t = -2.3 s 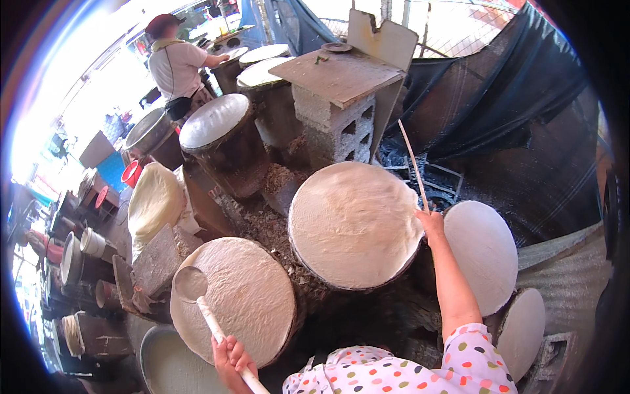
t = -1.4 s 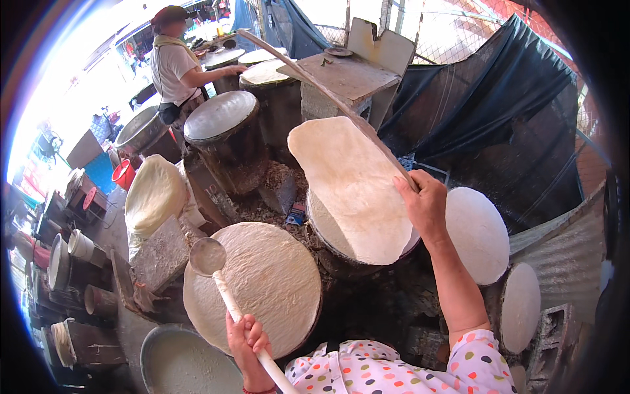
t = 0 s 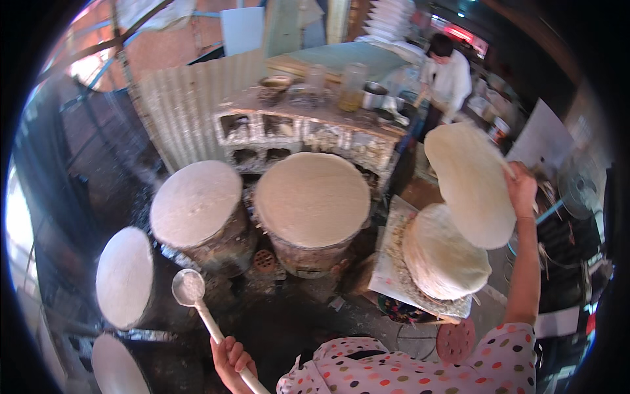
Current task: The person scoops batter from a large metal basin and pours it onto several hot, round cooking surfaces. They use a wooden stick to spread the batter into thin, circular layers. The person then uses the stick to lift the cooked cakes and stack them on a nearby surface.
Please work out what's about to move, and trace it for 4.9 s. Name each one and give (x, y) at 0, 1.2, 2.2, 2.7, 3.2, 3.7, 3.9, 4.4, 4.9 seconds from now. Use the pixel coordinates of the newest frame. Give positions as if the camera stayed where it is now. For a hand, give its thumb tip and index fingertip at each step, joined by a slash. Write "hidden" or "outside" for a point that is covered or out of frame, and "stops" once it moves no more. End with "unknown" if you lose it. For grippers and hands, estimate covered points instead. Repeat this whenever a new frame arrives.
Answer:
long-handled ladle: (211, 325) (217, 311) outside outside outside outside outside outside outside
flat wooden stick: (504, 164) (434, 273) outside outside outside outside outside hidden hidden
thin round cooked cake: (471, 184) (446, 252) stops
left hand: (212, 341)/(219, 348) (227, 335)/(233, 343) outside outside outside outside outside outside outside
right hand: (502, 174)/(504, 169) (452, 292)/(454, 283) outside outside outside outside outside outside outside

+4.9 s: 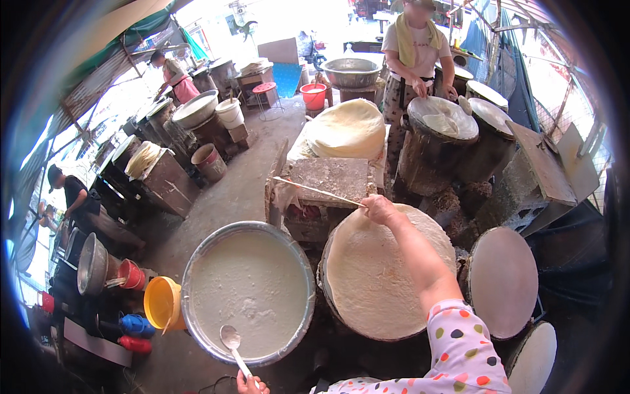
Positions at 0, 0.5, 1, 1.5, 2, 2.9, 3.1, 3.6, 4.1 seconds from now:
long-handled ladle: (242, 364) (250, 353) (259, 303) (410, 352) outside outside outside outside (375, 334)
flat wooden stick: (325, 193) (419, 138) (596, 249) hidden hidden outside outside hidden outside
thin round cooked cake: (387, 271) (416, 287) (463, 333) outside hidden outside outside hidden hidden
left hand: (248, 374)/(243, 366) (250, 362)/(246, 354) (254, 316)/(261, 317) (383, 355)/(382, 362) outside outside outside outside (355, 346)/(367, 336)
right hand: (367, 208)/(361, 205) (450, 219)/(447, 219) (540, 334)/(539, 327) unknown

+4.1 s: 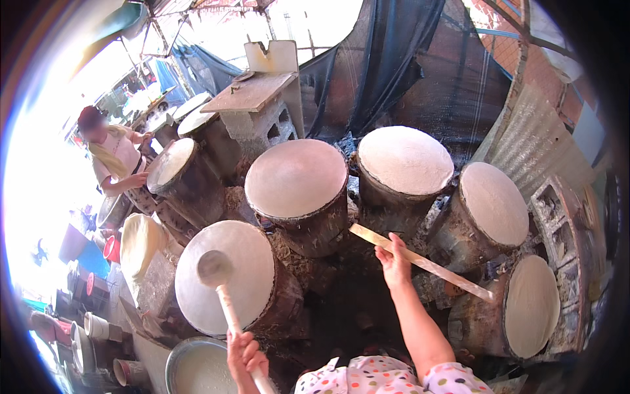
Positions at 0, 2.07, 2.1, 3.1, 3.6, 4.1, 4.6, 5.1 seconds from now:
long-handled ladle: (231, 317) (213, 349) (212, 349) (230, 393) (228, 385) outside outside outside
flat wooden stick: (421, 262) (396, 223) (398, 223) (347, 270) (339, 272) (310, 337) (251, 382) (259, 384)
left hand: (231, 336)/(233, 324) (212, 362)/(214, 344) (212, 362)/(214, 344) outside outside/(243, 393) outside outside outside
right hand: (397, 241)/(392, 235) (369, 208)/(364, 206) (370, 210)/(365, 209) (344, 252)/(342, 252) (347, 253)/(345, 252) (339, 313)/(332, 314) (268, 369)/(267, 370) (274, 378)/(272, 378)

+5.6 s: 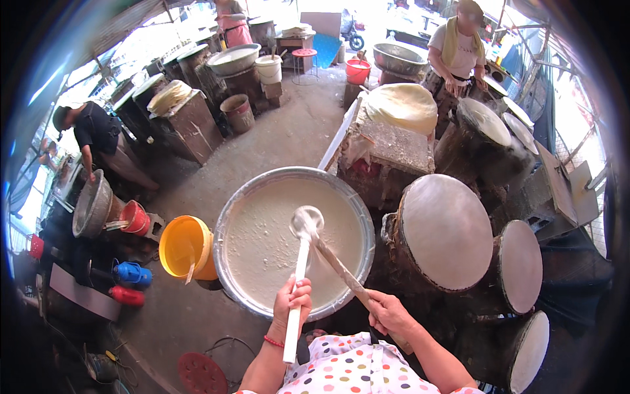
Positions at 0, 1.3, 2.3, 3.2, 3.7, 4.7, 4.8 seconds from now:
long-handled ladle: (298, 281) (311, 280) (465, 258) (470, 202) (439, 230) (402, 229) (398, 229)
flat wooden stick: (352, 284) (362, 247) (480, 282) (458, 275) (476, 273) (455, 245) (480, 237)
left hand: (291, 275)/(296, 283) (302, 274)/(309, 271) (469, 260)/(470, 245) (468, 216)/(465, 191) (440, 241)/(437, 222) (403, 237)/(398, 221) (399, 237)/(394, 221)
right hand: (370, 303)/(360, 294) (386, 275)/(384, 262) (469, 313)/(478, 303) (456, 280)/(458, 273) (470, 284)/(477, 276) (458, 270)/(463, 257) (473, 263)/(478, 253)

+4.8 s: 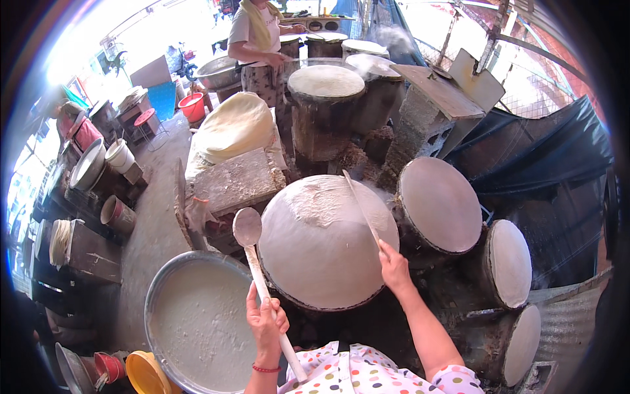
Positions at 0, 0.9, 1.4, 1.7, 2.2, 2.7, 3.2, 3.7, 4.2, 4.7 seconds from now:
long-handled ladle: (263, 290) (245, 303) (266, 330) (272, 344) (281, 352) (278, 351) (228, 366) (224, 366) (236, 367) (229, 363)
flat wooden stick: (368, 222) (343, 213) (330, 214) (331, 241) (317, 230) (336, 265) (271, 292) (322, 326) (347, 325) (373, 314)
left hand: (267, 299)/(255, 283) (249, 310)/(238, 298) (271, 335)/(258, 328) (282, 348)/(266, 342) (291, 357)/(272, 353) (284, 356)/(270, 349) (234, 373)/(223, 362) (228, 374)/(220, 361) (240, 374)/(232, 360) (226, 372)/(221, 357)
right hand: (376, 255)/(376, 239) (363, 246)/(359, 235) (352, 234)/(344, 226) (365, 251)/(355, 244) (358, 251)/(347, 244) (380, 282)/(372, 272) (283, 312)/(282, 299) (325, 341)/(316, 338) (351, 344)/(346, 342) (378, 338)/(378, 340)

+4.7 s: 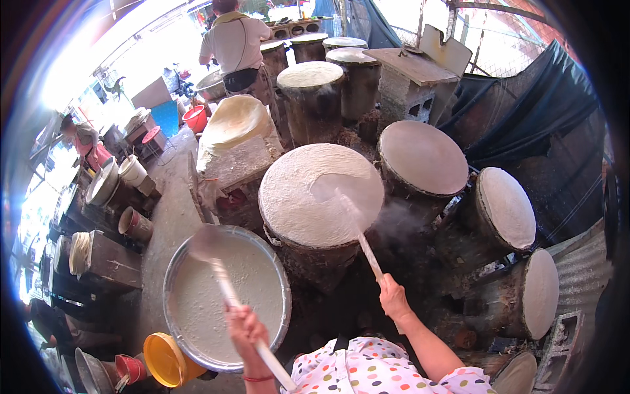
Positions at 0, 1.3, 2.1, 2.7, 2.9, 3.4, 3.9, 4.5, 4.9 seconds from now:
long-handled ladle: (234, 303) (267, 305) (270, 266) (265, 255) (262, 257) (287, 230) (313, 242) (322, 222) (373, 219)
flat wooden stick: (370, 256) (395, 225) (391, 213) (346, 217) (351, 218) (354, 225) (333, 242) (294, 252) (443, 297)
left hand: (231, 311)/(227, 300) (260, 304)/(265, 308) (263, 270)/(271, 274) (259, 260)/(264, 254) (257, 260)/(258, 249) (291, 231)/(281, 221) (314, 239)/(311, 234) (312, 228)/(316, 238) (358, 228)/(359, 239)
right hand: (379, 280)/(379, 283) (413, 239)/(411, 237) (393, 229)/(393, 218) (357, 244)/(357, 230) (364, 241)/(362, 229) (384, 251)/(378, 238) (340, 253)/(338, 241) (334, 289)/(330, 277) (429, 343)/(432, 338)

